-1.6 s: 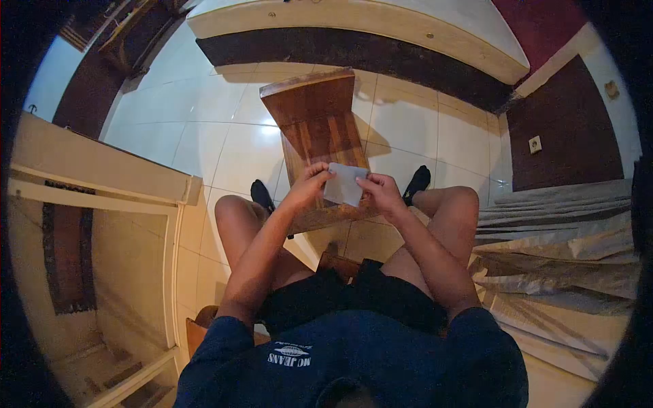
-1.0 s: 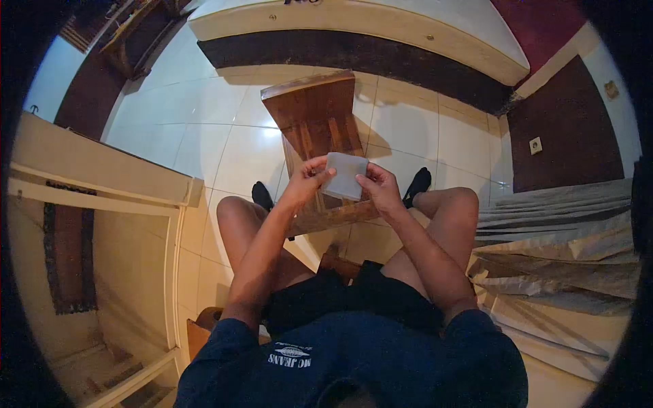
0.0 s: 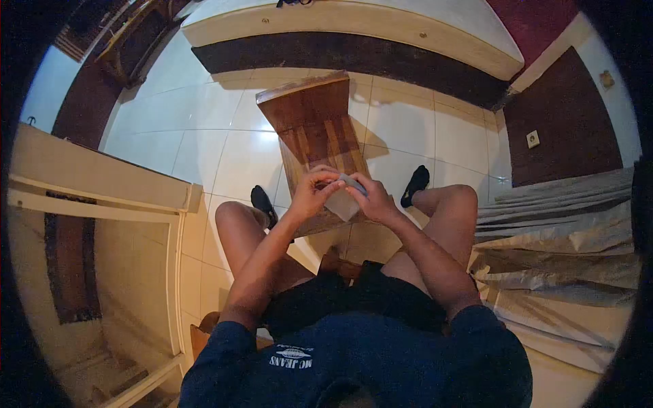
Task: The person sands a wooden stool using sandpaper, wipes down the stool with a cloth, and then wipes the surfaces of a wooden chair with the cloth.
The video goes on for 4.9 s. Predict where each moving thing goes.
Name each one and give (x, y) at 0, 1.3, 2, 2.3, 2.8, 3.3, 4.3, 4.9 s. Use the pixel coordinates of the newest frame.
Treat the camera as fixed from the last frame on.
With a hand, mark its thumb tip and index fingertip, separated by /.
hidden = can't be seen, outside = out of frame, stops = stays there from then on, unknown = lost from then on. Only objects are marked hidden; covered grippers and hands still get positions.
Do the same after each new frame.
folded grey-blue sandpaper: (344, 200) (345, 196) (344, 200) (343, 202) (340, 207) (340, 194) (347, 215) (332, 219)
left hand: (342, 185)/(342, 179) (338, 183)/(338, 181) (341, 181)/(341, 173) (343, 182)/(343, 175) (342, 180)/(341, 182) (336, 169)/(335, 174) (300, 179)/(288, 171) (264, 181)/(254, 180)
right hand: (346, 190)/(348, 183) (353, 200)/(355, 188) (350, 201)/(351, 191) (348, 194)/(351, 193) (346, 186)/(345, 192) (346, 188)/(346, 191) (359, 230)/(353, 214) (334, 235)/(319, 214)

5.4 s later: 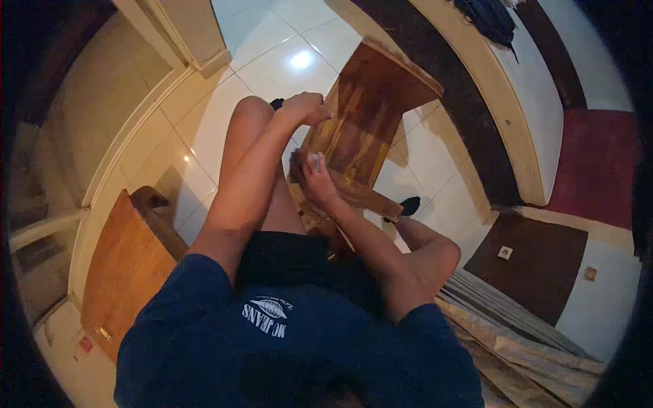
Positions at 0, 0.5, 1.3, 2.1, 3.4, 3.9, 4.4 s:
folded grey-blue sandpaper: (315, 164) (370, 201) (395, 202) (397, 195) stops
left hand: (329, 117)/(317, 106) (331, 134)/(321, 120) (352, 168)/(342, 144) (346, 162)/(338, 145) (342, 164)/(336, 148) (344, 163)/(339, 146) (344, 164)/(335, 155)
right hand: (308, 178)/(301, 158) (365, 216)/(362, 192) (373, 208)/(390, 190) (376, 201)/(387, 192) stops

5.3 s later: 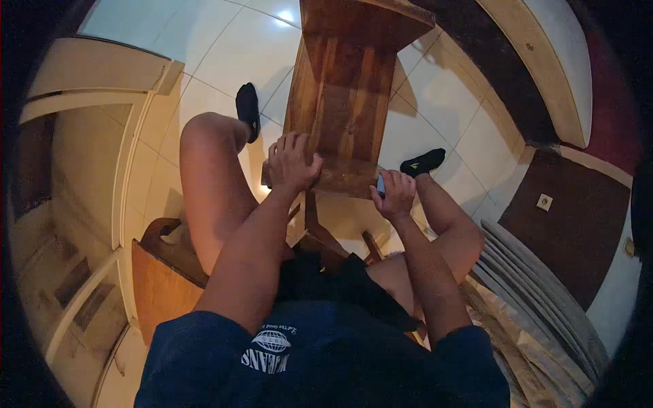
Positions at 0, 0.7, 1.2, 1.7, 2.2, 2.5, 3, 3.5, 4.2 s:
right hand: (371, 187)/(381, 171) (335, 202)/(352, 157) (308, 207)/(330, 162) (310, 220)/(324, 166) (313, 221)/(317, 168) (314, 219)/(316, 166) (315, 220)/(319, 170) (313, 220)/(321, 172) (315, 215)/(314, 169)

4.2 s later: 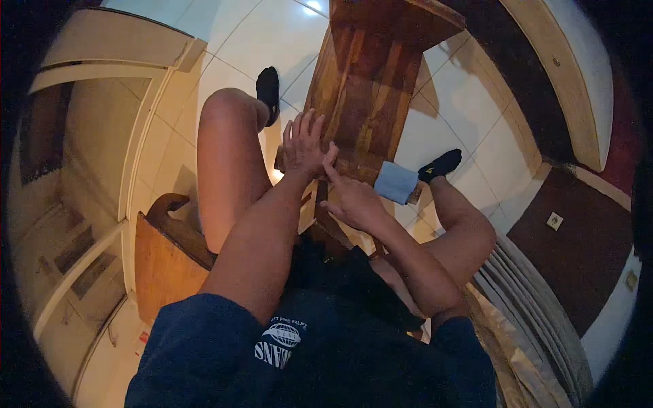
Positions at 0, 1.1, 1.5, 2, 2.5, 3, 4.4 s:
right hand: (325, 205)/(329, 158) (311, 187)/(292, 155) (326, 191)/(308, 154) (320, 185)/(305, 150) (313, 194)/(295, 162) (317, 183)/(313, 147) (309, 193)/(290, 159)

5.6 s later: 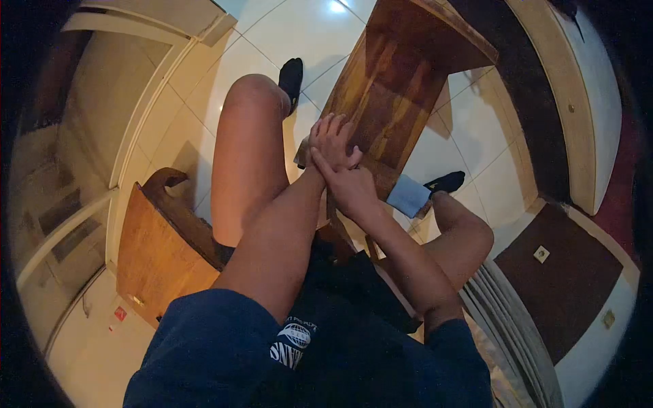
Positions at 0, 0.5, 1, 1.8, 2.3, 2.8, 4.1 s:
right hand: (336, 175)/(319, 145) (342, 184)/(330, 152) (338, 186)/(319, 155) (347, 188)/(345, 147) (336, 192)/(323, 155) (347, 190)/(357, 143) (353, 203)/(357, 160)

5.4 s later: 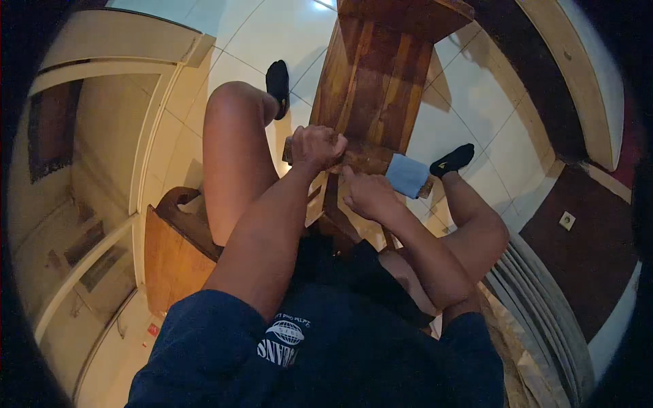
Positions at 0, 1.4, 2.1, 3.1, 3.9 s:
right hand: (348, 198)/(349, 172) (344, 192)/(344, 169) (323, 183)/(306, 146) (324, 180)/(313, 136) (327, 172)/(300, 145)

